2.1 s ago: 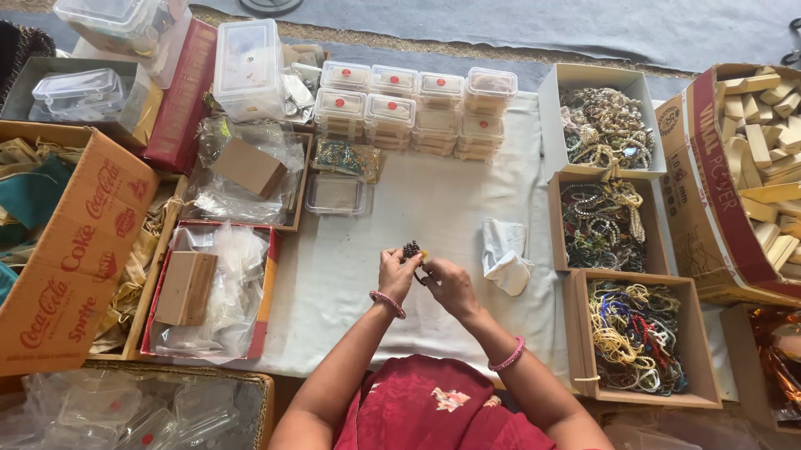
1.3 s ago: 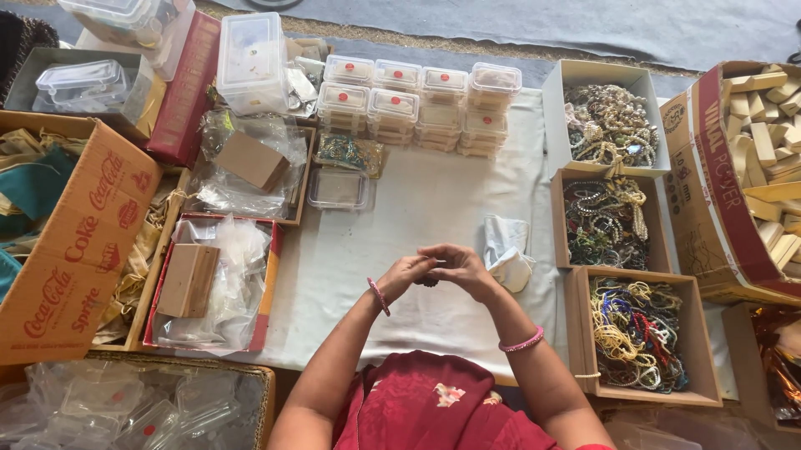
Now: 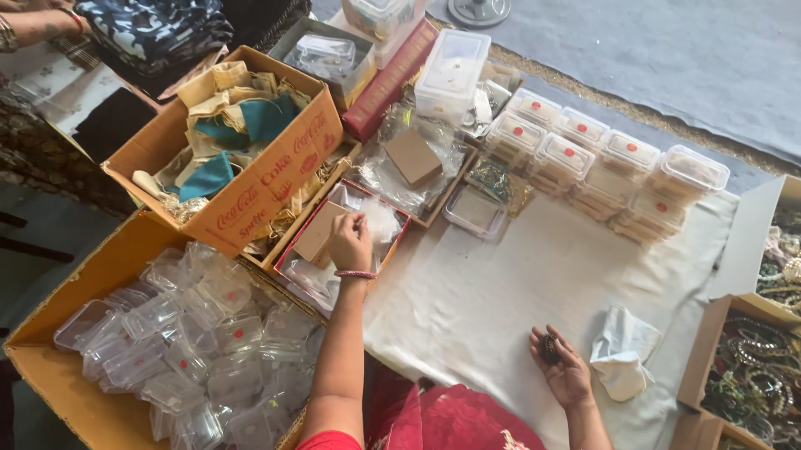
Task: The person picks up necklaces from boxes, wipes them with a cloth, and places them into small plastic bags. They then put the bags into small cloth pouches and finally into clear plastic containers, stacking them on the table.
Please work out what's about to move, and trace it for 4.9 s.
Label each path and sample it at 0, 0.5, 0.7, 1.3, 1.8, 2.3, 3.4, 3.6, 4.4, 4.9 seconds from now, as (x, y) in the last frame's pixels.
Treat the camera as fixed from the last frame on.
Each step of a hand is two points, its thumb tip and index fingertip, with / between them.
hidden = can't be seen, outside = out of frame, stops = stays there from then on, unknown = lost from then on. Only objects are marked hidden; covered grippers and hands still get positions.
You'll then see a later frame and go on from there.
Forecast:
dark bead necklace: (548, 349) (545, 349) (543, 349) (532, 336) (539, 342) (533, 343) (541, 362) (543, 366) (535, 334) (534, 333)
small clear plastic bag: hidden hidden hidden (475, 221) (539, 318) (533, 324) (529, 354) (526, 355) (530, 338) (530, 336)
left hand: (363, 219)/(361, 215) (355, 203)/(352, 188) (357, 207)/(352, 193) (472, 228)/(466, 229) (536, 326)/(533, 308) (520, 318)/(520, 315) (523, 368)/(559, 332) (517, 359)/(562, 334) (538, 349)/(538, 321) (530, 339)/(538, 297)
right hand: (557, 342)/(548, 327) (556, 342)/(546, 326) (554, 341)/(544, 326) (540, 330)/(531, 314) (548, 328)/(541, 327) (537, 327)/(532, 329) (538, 343)/(531, 339) (538, 346)/(534, 342) (528, 338)/(545, 325) (526, 338)/(532, 324)

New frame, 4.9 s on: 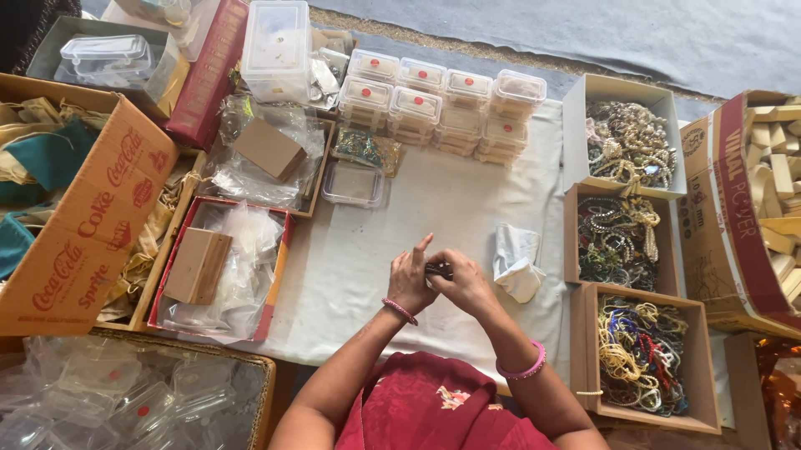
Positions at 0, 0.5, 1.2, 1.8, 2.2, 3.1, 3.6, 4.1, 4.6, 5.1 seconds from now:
dark bead necklace: (438, 269) (431, 269) (427, 268) (443, 268) (438, 266) (425, 273) (440, 278) (453, 255) (465, 250) (465, 250)
small clear plastic bag: (436, 273) (430, 271) (427, 270) (443, 271) (437, 268) (423, 266) (443, 270) (450, 257) (461, 253) (461, 253)
teal cloth pouch: (12, 244) (12, 244) (12, 244) (12, 244) (12, 244) (12, 244) (12, 244) (12, 244) (50, 230) outside
left hand: (437, 275)/(430, 235) (437, 267)/(424, 227) (434, 268)/(425, 228) (443, 279)/(447, 240) (440, 272)/(431, 229) (442, 258)/(399, 221) (408, 258)/(402, 239) (161, 261)/(141, 249) (73, 234)/(50, 220) outside
right hand: (431, 277)/(433, 261) (435, 267)/(433, 259) (434, 276)/(434, 272) (436, 265)/(446, 256) (432, 269)/(443, 259) (431, 283)/(446, 239) (461, 258)/(446, 256) (438, 298)/(449, 258) (463, 278)/(476, 248) (463, 280)/(478, 252)

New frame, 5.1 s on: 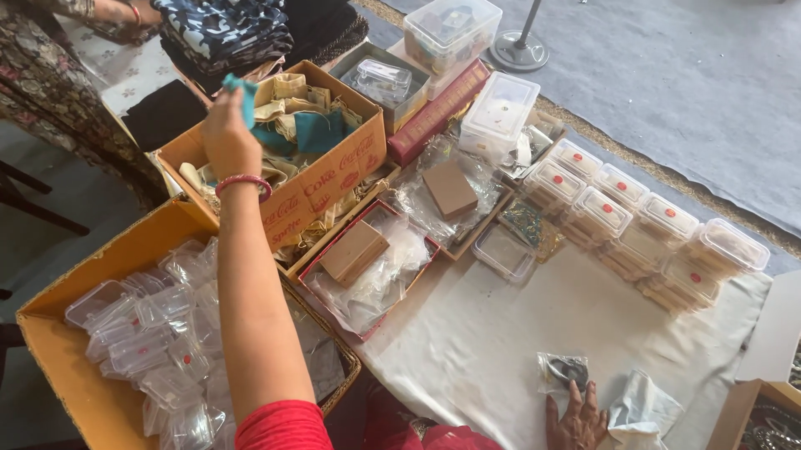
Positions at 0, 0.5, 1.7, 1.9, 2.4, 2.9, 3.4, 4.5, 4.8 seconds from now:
dark bead necklace: (568, 371) (568, 371) (546, 385) (546, 385) (531, 378) (501, 370) hidden (504, 354) (502, 355)
small clear plastic bag: (563, 373) (563, 373) (540, 386) (542, 385) (530, 380) (500, 371) hidden (504, 354) (501, 355)
teal cloth pouch: (240, 98) (299, 123) stops
left hand: (232, 109)/(231, 93) (267, 175)/(253, 172) (496, 352)/(501, 339) (491, 363)/(491, 356) (494, 355)/(498, 352) (486, 361)/(507, 354) (486, 360)/(508, 350) (487, 350)/(497, 330) (487, 352)/(499, 324)
right hand: (547, 398)/(577, 380) (546, 397)/(573, 379) (550, 392)/(567, 384) (526, 382)/(565, 376) (528, 405)/(532, 397) (502, 394)/(503, 381) (506, 385)/(501, 365) (503, 365)/(516, 348) (513, 367)/(507, 358)

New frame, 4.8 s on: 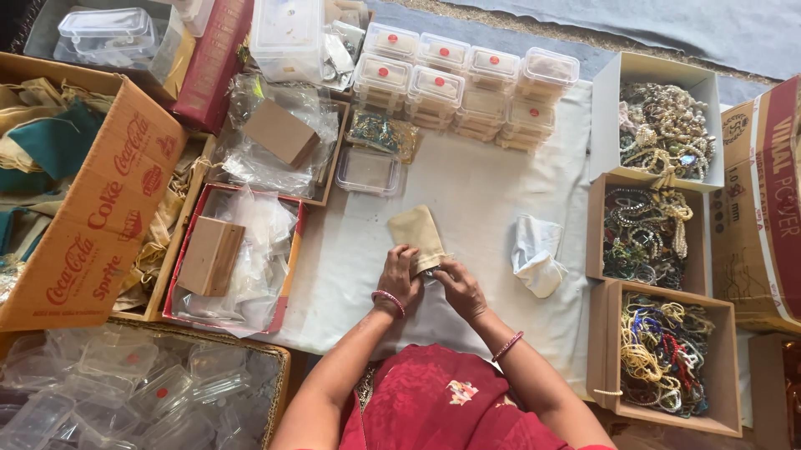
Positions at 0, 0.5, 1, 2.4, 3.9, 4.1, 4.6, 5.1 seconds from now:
beige cloth pouch: (417, 238) (442, 238) (436, 240) (419, 318) (442, 265) (445, 272) (440, 270) (440, 278)
left hand: (417, 277)/(414, 247) (418, 274)/(419, 254) (421, 274)/(421, 267) (417, 229)/(414, 229) (435, 263)/(434, 258) (444, 263)/(445, 255) (446, 263)/(441, 252) (414, 249)/(418, 237)
right hand: (444, 277)/(436, 273) (445, 266)/(442, 261) (440, 259)/(442, 246) (441, 321)/(443, 312) (454, 266)/(454, 260) (455, 258)/(456, 251) (452, 263)/(446, 261) (464, 261)/(471, 257)

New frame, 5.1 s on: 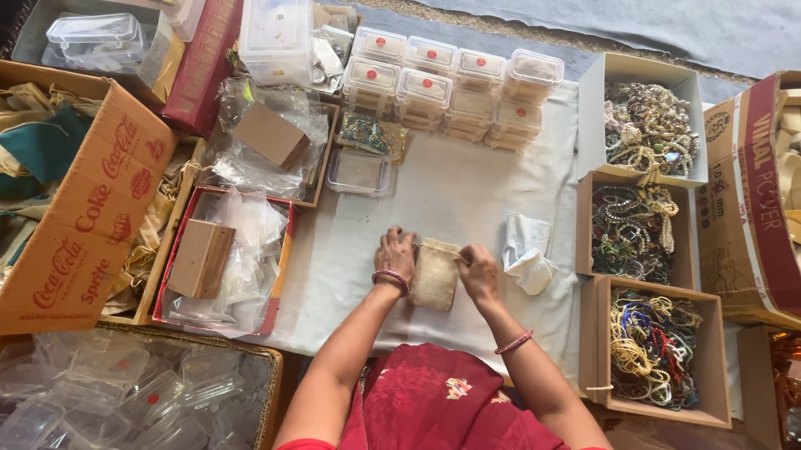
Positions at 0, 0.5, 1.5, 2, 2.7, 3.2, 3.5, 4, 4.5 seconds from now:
beige cloth pouch: (434, 275) (436, 276) (441, 271) (437, 272) (432, 272) (471, 249) (471, 250) (458, 251) (474, 246)
clear plastic container with red sticker: hidden hidden hidden hidden hidden hidden hidden (195, 329) (427, 264)
left hand: (407, 246)/(411, 235) (435, 250)/(435, 247) (428, 272)/(428, 270) (425, 295)/(428, 276) (386, 263)/(385, 261) (181, 376)/(144, 405) (216, 389)/(202, 376) (212, 346)/(158, 362) (431, 296)/(437, 253)
right hand: (457, 257)/(464, 253) (452, 256)/(458, 250) (450, 282)/(448, 279) (448, 291)/(445, 278) (446, 270)/(437, 261) (483, 249)/(475, 238) (483, 250)/(475, 239) (473, 250)/(474, 248) (470, 270)/(476, 255)

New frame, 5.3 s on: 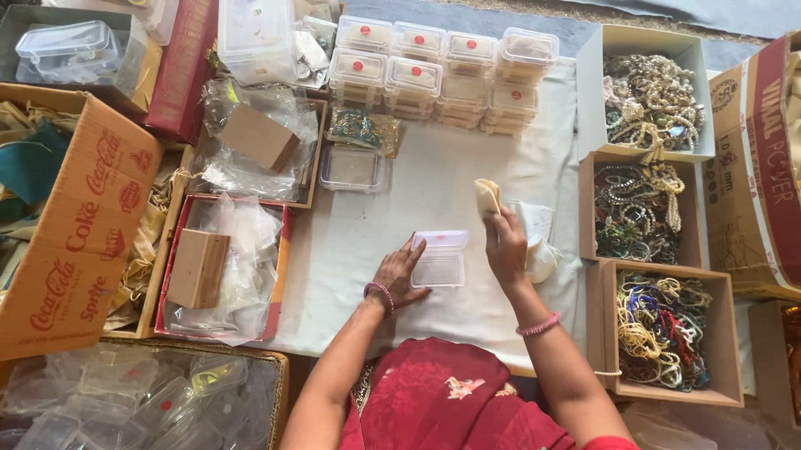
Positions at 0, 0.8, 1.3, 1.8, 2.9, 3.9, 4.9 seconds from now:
beige cloth pouch: (488, 199) (434, 271) (436, 272) (440, 271) (438, 249) hidden hidden
clear plastic container with red sticker: (438, 264) (438, 262) (440, 265) (443, 264) (438, 251) (481, 85) (481, 38)
left hand: (425, 292)/(422, 240) (424, 257)/(417, 257) (428, 256)/(411, 245) (429, 257)/(418, 245) (423, 282)/(425, 243) (423, 279)/(421, 247) (423, 249)/(418, 249)
right hand: (484, 221)/(488, 215) (438, 261)/(433, 253) (443, 260)/(456, 259) (454, 258)/(479, 251) (449, 279)/(453, 251) (486, 101)/(484, 80) (481, 54)/(475, 27)

